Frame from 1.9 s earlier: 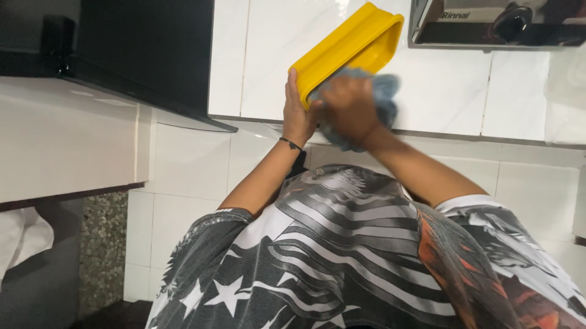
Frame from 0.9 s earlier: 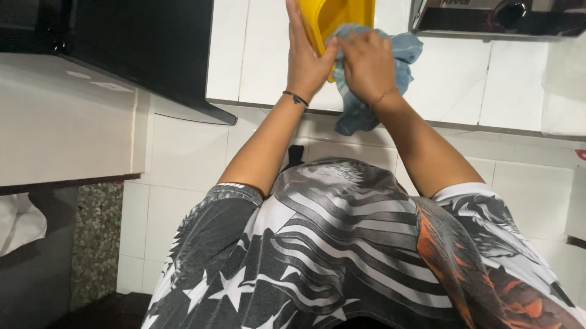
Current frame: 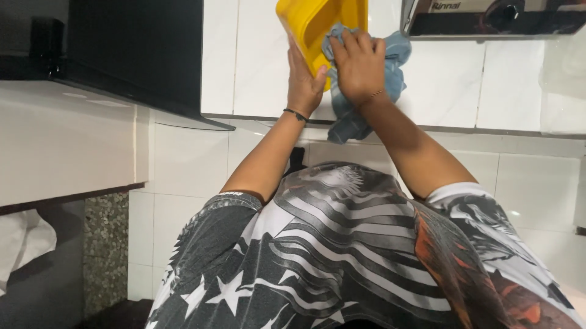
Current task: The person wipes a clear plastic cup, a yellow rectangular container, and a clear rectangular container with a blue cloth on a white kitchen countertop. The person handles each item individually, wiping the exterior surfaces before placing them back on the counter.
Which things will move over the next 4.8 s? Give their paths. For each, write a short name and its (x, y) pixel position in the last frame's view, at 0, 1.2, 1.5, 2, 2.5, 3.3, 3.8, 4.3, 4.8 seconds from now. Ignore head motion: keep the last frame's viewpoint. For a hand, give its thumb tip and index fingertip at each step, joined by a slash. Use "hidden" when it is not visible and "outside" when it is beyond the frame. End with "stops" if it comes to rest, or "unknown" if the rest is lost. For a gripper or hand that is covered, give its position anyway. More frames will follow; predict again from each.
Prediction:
yellow rectangular container: (324, 27) (322, 60) (328, 57) (331, 64) (343, 63) (351, 67) (352, 61) (351, 51) (346, 49)
blue cloth: (368, 78) (354, 85) (377, 67) (366, 67) (392, 58) (391, 63) (389, 59) (380, 62) (378, 56)
left hand: (325, 66)/(289, 36) (316, 56)/(309, 10) (319, 55)/(316, 17) (317, 51)/(315, 25) (343, 123)/(339, 112) (351, 131)/(340, 117) (354, 125)/(343, 116) (350, 118)/(339, 112) (347, 117)/(332, 112)
right hand: (338, 59)/(335, 40) (356, 45)/(350, 32) (336, 58)/(335, 38) (367, 10)/(365, 12) (348, 69)/(346, 36) (355, 64)/(345, 53) (351, 68)/(344, 44) (341, 102)/(328, 92) (339, 103)/(330, 98)

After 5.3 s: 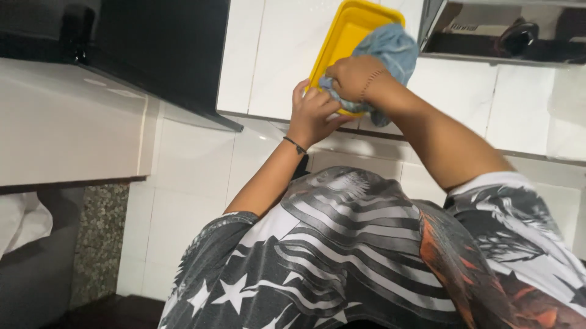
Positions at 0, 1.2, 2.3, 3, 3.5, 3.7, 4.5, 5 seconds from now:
yellow rectangular container: (355, 53) (389, 35) (390, 41) (347, 45) (357, 80) (350, 83) (343, 92) (358, 74)
blue cloth: (383, 62) (367, 94) (391, 99) (380, 90) (408, 83) (414, 71) (381, 95) (399, 90)
left hand: (350, 120)/(340, 111) (328, 81)/(332, 89) (326, 78)/(339, 70) (337, 74)/(325, 86) (310, 70)/(333, 72) (341, 82)/(341, 65) (325, 102)/(323, 90) (323, 89)/(324, 81)
right hand: (336, 83)/(335, 78) (334, 97)/(342, 59) (375, 96)/(381, 63) (398, 54)/(403, 33) (412, 56)/(416, 42) (381, 67)/(386, 40) (379, 64)/(381, 47) (422, 35)/(420, 30)

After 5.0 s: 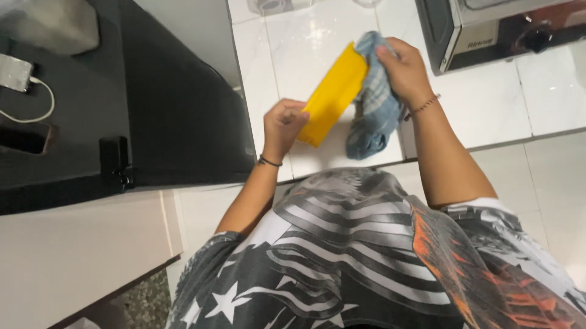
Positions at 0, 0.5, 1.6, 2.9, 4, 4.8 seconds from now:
yellow rectangular container: (332, 94) (312, 91) (320, 93) (325, 80) (322, 82) (319, 84)
blue cloth: (374, 99) (368, 100) (344, 117) (402, 106) (362, 105) (378, 123)
left hand: (307, 114)/(305, 107) (272, 99)/(277, 85) (279, 104)/(287, 98) (326, 120)/(325, 108) (320, 136)/(296, 122) (309, 128)/(296, 113)
right hand: (378, 50)/(376, 46) (384, 49)/(379, 56) (295, 144)/(284, 137) (424, 69)/(421, 68) (323, 96)/(324, 81) (374, 119)/(378, 111)

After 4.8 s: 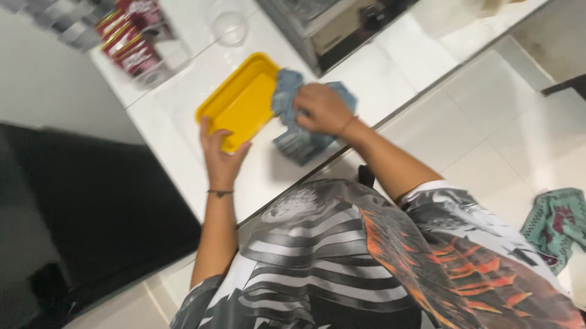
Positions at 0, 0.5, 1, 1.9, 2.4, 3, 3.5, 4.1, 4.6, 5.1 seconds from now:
yellow rectangular container: (240, 101) (197, 118) stops
blue cloth: (307, 117) (277, 121) (262, 129) (263, 138) (256, 142) (243, 147) (266, 109) (278, 109) (267, 135) (256, 147)
clear rectangular plastic lid: hidden hidden outside outside outside (533, 28) (223, 172) (208, 180) (235, 153) (237, 153)
left hand: (249, 144)/(230, 136) (247, 136)/(201, 130) (307, 134)/(279, 112) (304, 142)/(277, 122) (301, 145)/(274, 127) (290, 164)/(259, 141) (214, 196)/(212, 176) (203, 196)/(206, 179) (238, 163)/(238, 157) (255, 183)/(248, 173)
right hand: (299, 115)/(299, 107) (361, 129)/(353, 114) (569, 33)/(567, 30) outside outside outside/(585, 62) (287, 151)/(286, 140) (290, 120)/(297, 101) (273, 136)/(275, 116) (246, 160)/(233, 127)

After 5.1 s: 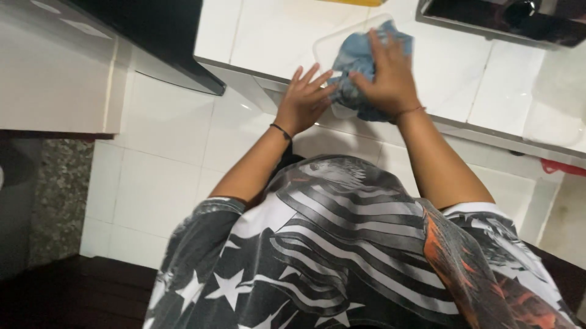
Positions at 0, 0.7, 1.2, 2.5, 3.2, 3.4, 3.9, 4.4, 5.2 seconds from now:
blue cloth: (371, 71) (352, 77) (358, 70) (434, 79) (367, 79) (368, 76) (353, 83) (374, 83) (347, 90)
clear rectangular plastic lid: (355, 62) (359, 66) (353, 70) (368, 57) (369, 60) (370, 58) (364, 55) (336, 45) (341, 67)
left hand: (328, 105)/(332, 90) (315, 108)/(323, 79) (320, 106)/(323, 78) (332, 56)/(328, 31) (331, 75)/(332, 52) (331, 75)/(331, 54) (325, 75)/(324, 54) (306, 69)/(301, 49) (307, 76)/(310, 64)
right hand: (350, 76)/(369, 32) (348, 85)/(343, 52) (354, 70)/(357, 39) (438, 83)/(445, 55) (360, 79)/(351, 46) (360, 78)/(355, 43) (348, 90)/(337, 58) (364, 84)/(362, 46) (349, 105)/(335, 73)

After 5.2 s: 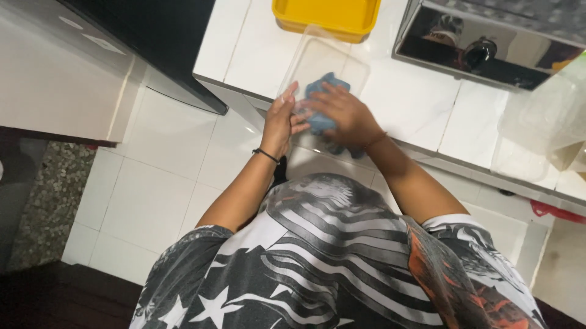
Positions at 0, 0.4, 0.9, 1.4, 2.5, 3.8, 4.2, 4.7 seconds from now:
blue cloth: (328, 111) (360, 115) (334, 110) (345, 108) (341, 115) (342, 98) (337, 108) (354, 100)
clear rectangular plastic lid: (324, 90) (326, 92) (339, 101) (335, 102) (337, 105) (327, 85) stops
left hand: (291, 96)/(295, 85) (294, 109)/(296, 100) (319, 133)/(323, 132) (317, 128)/(319, 133) (314, 127)/(318, 129) (305, 111)/(309, 116) stops
right hand: (330, 126)/(316, 95) (363, 98)/(352, 78) (327, 114)/(310, 93) (320, 104)/(323, 79) (323, 123)/(320, 98) (320, 97)/(320, 73) (318, 119)/(318, 97) (328, 110)/(328, 88)

